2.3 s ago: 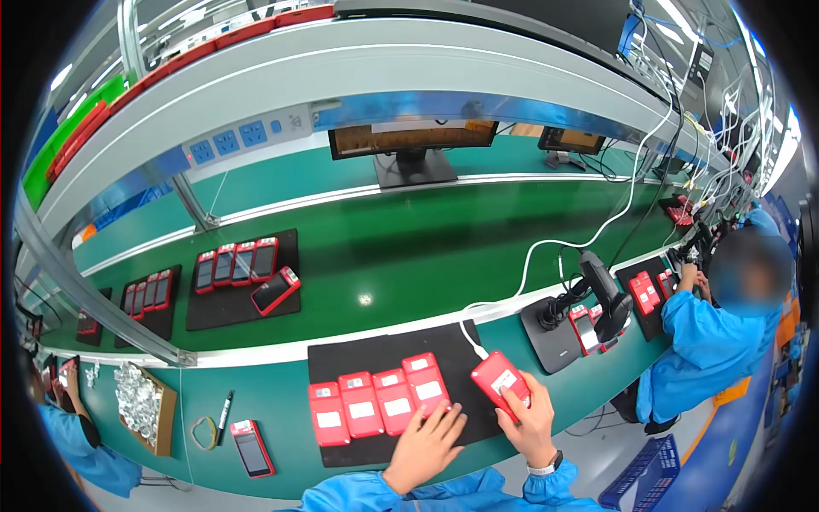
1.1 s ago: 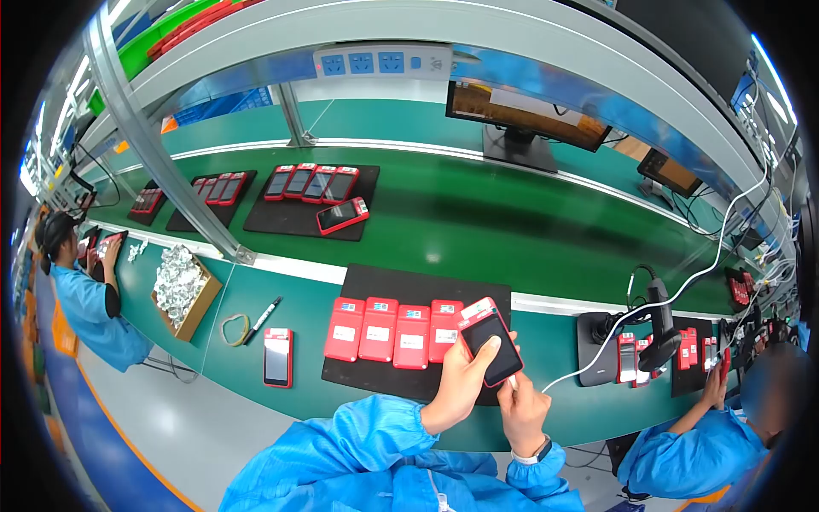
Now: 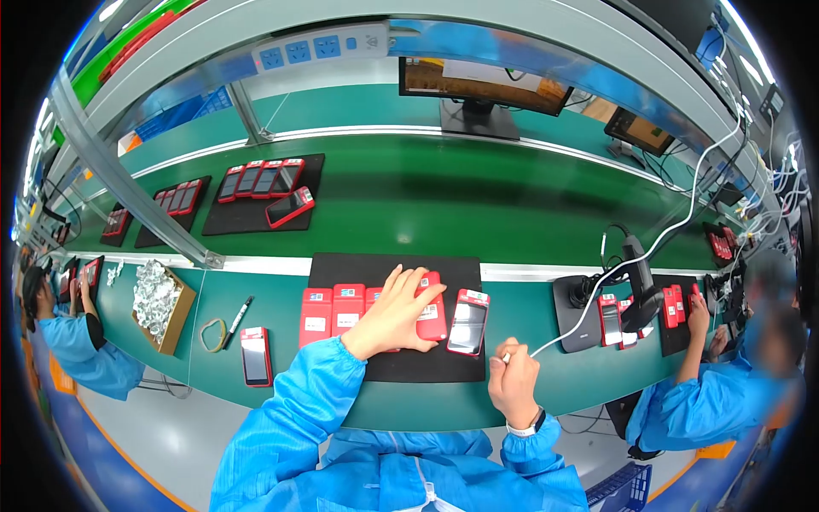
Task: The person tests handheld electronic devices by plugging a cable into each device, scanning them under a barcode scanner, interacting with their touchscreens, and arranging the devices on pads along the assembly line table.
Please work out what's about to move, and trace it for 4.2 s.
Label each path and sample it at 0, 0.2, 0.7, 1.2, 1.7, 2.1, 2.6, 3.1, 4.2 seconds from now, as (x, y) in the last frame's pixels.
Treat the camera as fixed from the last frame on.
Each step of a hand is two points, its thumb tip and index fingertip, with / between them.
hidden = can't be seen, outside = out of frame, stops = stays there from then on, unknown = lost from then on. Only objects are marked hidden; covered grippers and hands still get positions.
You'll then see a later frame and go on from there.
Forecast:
red handheld terminal: (430, 307) (487, 329) (550, 345) (458, 288) (470, 266) (501, 272) (624, 402) (618, 403) (631, 363)
white charging cable: (659, 242) (650, 245) (642, 249) (655, 239) (648, 237) (651, 243) (654, 253) (629, 237) (619, 204)
left hand: (431, 343)/(444, 284) (470, 371)/(485, 299) (488, 400)/(486, 299) (403, 270)/(459, 268) (388, 271)/(454, 257) (380, 294)/(468, 278) (496, 454)/(558, 346) (555, 351)/(545, 326) (572, 316)/(607, 298)
right hand: (488, 356)/(501, 354) (479, 349)/(489, 334) (497, 359)/(480, 315) (480, 354)/(493, 351) (462, 354)/(481, 353) (470, 359)/(490, 369) (562, 411)/(564, 374) (566, 414)/(578, 393) (587, 377)/(600, 362)

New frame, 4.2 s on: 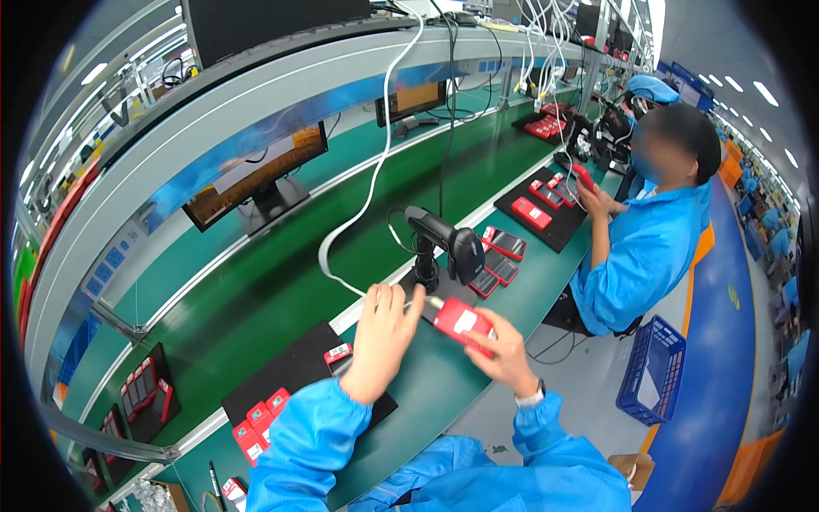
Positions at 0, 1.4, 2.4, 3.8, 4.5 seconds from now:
red handheld terminal: (466, 326) (308, 418) (314, 381) stops
red handheld terminal: (279, 402) (279, 402) (285, 407) (273, 422) (363, 473)
white charging cable: (366, 206) (412, 209) (410, 223) (383, 247) (401, 245)
left hand: (402, 322)/(416, 286) (305, 416)/(297, 398) (325, 431)/(286, 381) (243, 433)/(260, 385) (370, 506)/(363, 437)
right hand: (469, 351)/(466, 332) (356, 436)/(355, 411) (351, 421)/(370, 411) (336, 441)/(346, 428) (368, 444)/(374, 424)

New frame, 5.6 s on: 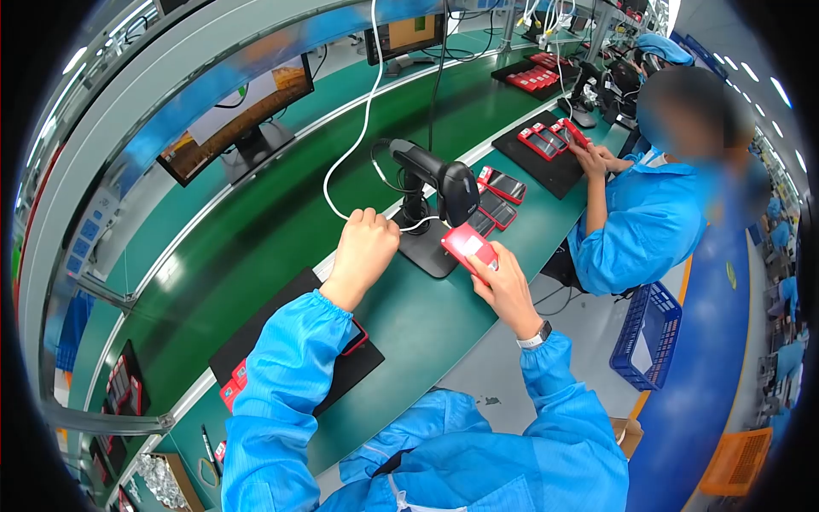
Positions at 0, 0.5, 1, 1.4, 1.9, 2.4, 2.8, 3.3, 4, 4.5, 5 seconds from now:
red handheld terminal: (471, 252) (439, 343) (236, 382) (239, 380) (241, 386) (275, 393) (419, 365) (468, 267) (401, 371) (256, 389) (254, 391)
white charging cable: (351, 151) (361, 135) (399, 124) (371, 121) (374, 127) (379, 135) (375, 166) (348, 157) (405, 160) (376, 136) (380, 137)
left hand: (391, 234)/(380, 236) (423, 328)/(445, 292) (247, 390)/(257, 349) (250, 380)/(257, 349) (255, 385)/(261, 355) (336, 409)/(297, 356) (413, 364)/(424, 305) (392, 248)/(391, 243) (402, 365)/(400, 321) (279, 379)/(276, 353) (274, 380)/(277, 357)
right hand: (478, 280)/(471, 255) (431, 357)/(421, 328) (318, 384)/(307, 367) (312, 380)/(306, 368) (317, 387)/(310, 374) (333, 381)/(327, 354) (423, 387)/(398, 365) (470, 292)/(468, 271) (404, 392)/(402, 351) (327, 383)/(317, 372) (329, 386)/(323, 375)

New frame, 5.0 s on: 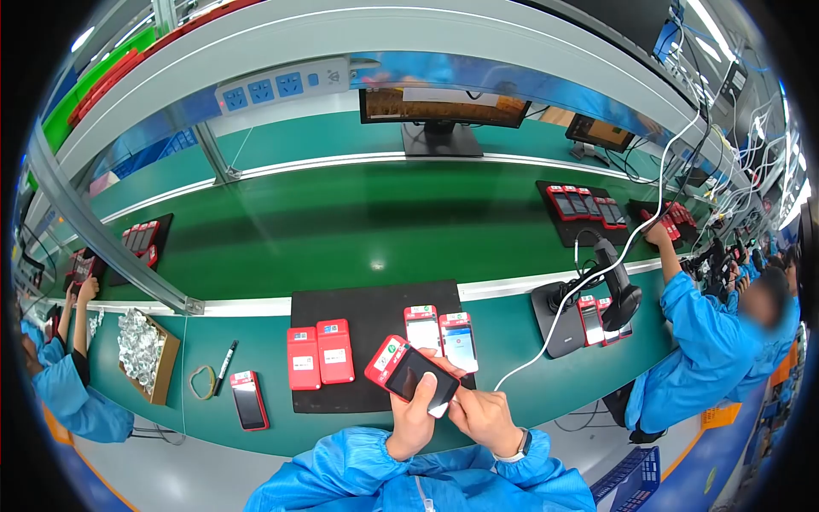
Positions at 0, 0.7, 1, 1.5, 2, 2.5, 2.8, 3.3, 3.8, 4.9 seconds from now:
red handheld terminal: (412, 376) (385, 352) (390, 360) stops
red handheld terminal: (335, 351) (335, 351) (334, 344) (349, 358) (397, 324) (437, 328) (431, 329) (422, 341) (486, 369) (592, 346)
white charging cable: (627, 242) (631, 241) (629, 238) (631, 235) (619, 248) (623, 259) (622, 261) (633, 243) (638, 244) (573, 214)
left hand: (428, 374)/(433, 352) (385, 361)/(367, 333) (356, 361)/(339, 337) (365, 376)/(355, 346) (357, 298)/(397, 274) (381, 305)/(408, 259) (375, 308)/(400, 262) (368, 332)/(380, 277) (460, 428)/(462, 315) (545, 306)/(547, 301)
right hand: (450, 399)/(454, 387) (455, 397)/(465, 381) (450, 399)/(459, 384) (451, 397)/(452, 383) (460, 388)/(465, 376) (471, 398)/(479, 387) (469, 390)/(477, 381) (465, 396)/(473, 390) (491, 410)/(501, 380) (583, 365)/(593, 348)

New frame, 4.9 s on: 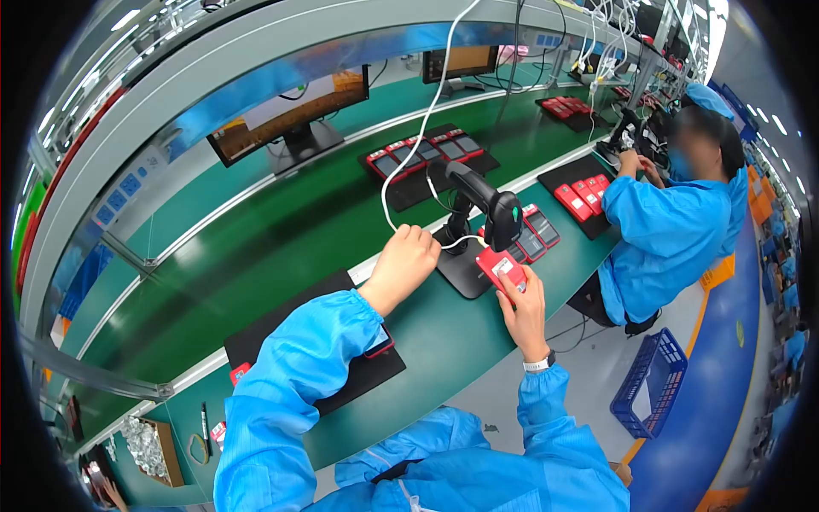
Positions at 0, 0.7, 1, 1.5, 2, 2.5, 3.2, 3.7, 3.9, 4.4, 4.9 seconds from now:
red handheld terminal: (502, 271) (421, 379) (397, 388) (380, 389) (317, 389) (265, 381) (283, 384) stops
red handheld terminal: (241, 375) (241, 375) (241, 375) (241, 375) (241, 375) (241, 375) (228, 370) (263, 339) (259, 344) (282, 340) (429, 381)
white charging cable: (409, 155) (461, 184) (427, 176) (403, 173) (453, 179) (434, 202) (405, 199) (411, 190) (412, 189) (425, 187) (381, 212)
left hand: (423, 255)/(423, 249) (405, 373)/(417, 341) (385, 381)/(388, 348) (388, 386)/(366, 351) (326, 382)/(333, 365) (264, 376)/(252, 371) (225, 374)/(209, 346) (231, 341)/(255, 308) (229, 349)/(254, 314) (245, 364)/(301, 316) (421, 432)/(437, 346)
right hand: (502, 294)/(502, 273) (413, 400)/(404, 382) (396, 407)/(382, 389) (392, 408)/(399, 356) (357, 409)/(368, 392) (355, 412)/(365, 383) (350, 385)/(333, 371) (321, 378)/(326, 368) (329, 376)/(334, 369) (336, 375)/(338, 369) (434, 409)/(410, 381)

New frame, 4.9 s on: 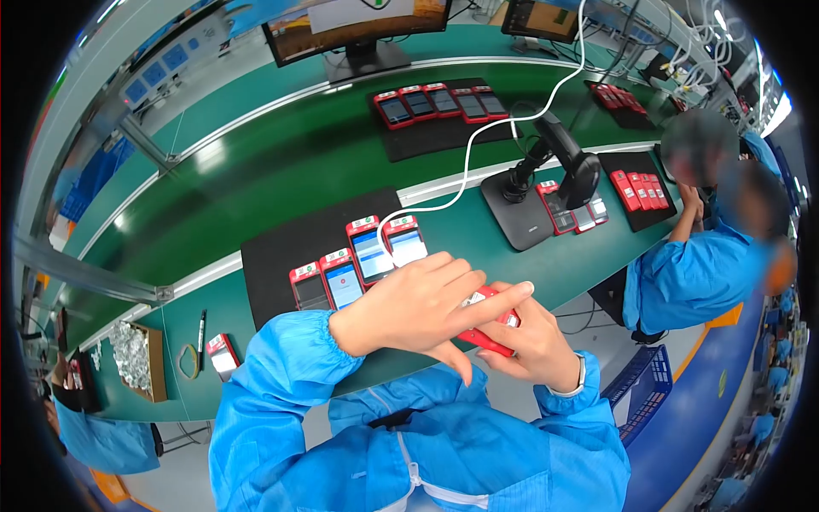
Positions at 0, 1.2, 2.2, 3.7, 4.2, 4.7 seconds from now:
red handheld terminal: (489, 321) (503, 327) (342, 314) (559, 246) (542, 290) (349, 328)
white charging cable: (486, 127) (565, 130) (555, 114) (501, 88) (486, 68) (573, 124)
left hand: (467, 377)/(515, 284) (487, 326)/(506, 283) (344, 306)/(360, 287) (496, 188)/(497, 184) (524, 257)/(558, 233) (370, 332)/(360, 284)
right hand: (479, 354)/(467, 318) (489, 353)/(523, 302) (389, 331)/(390, 319) (551, 265)/(561, 248) (536, 315)/(544, 293) (410, 349)/(409, 315)

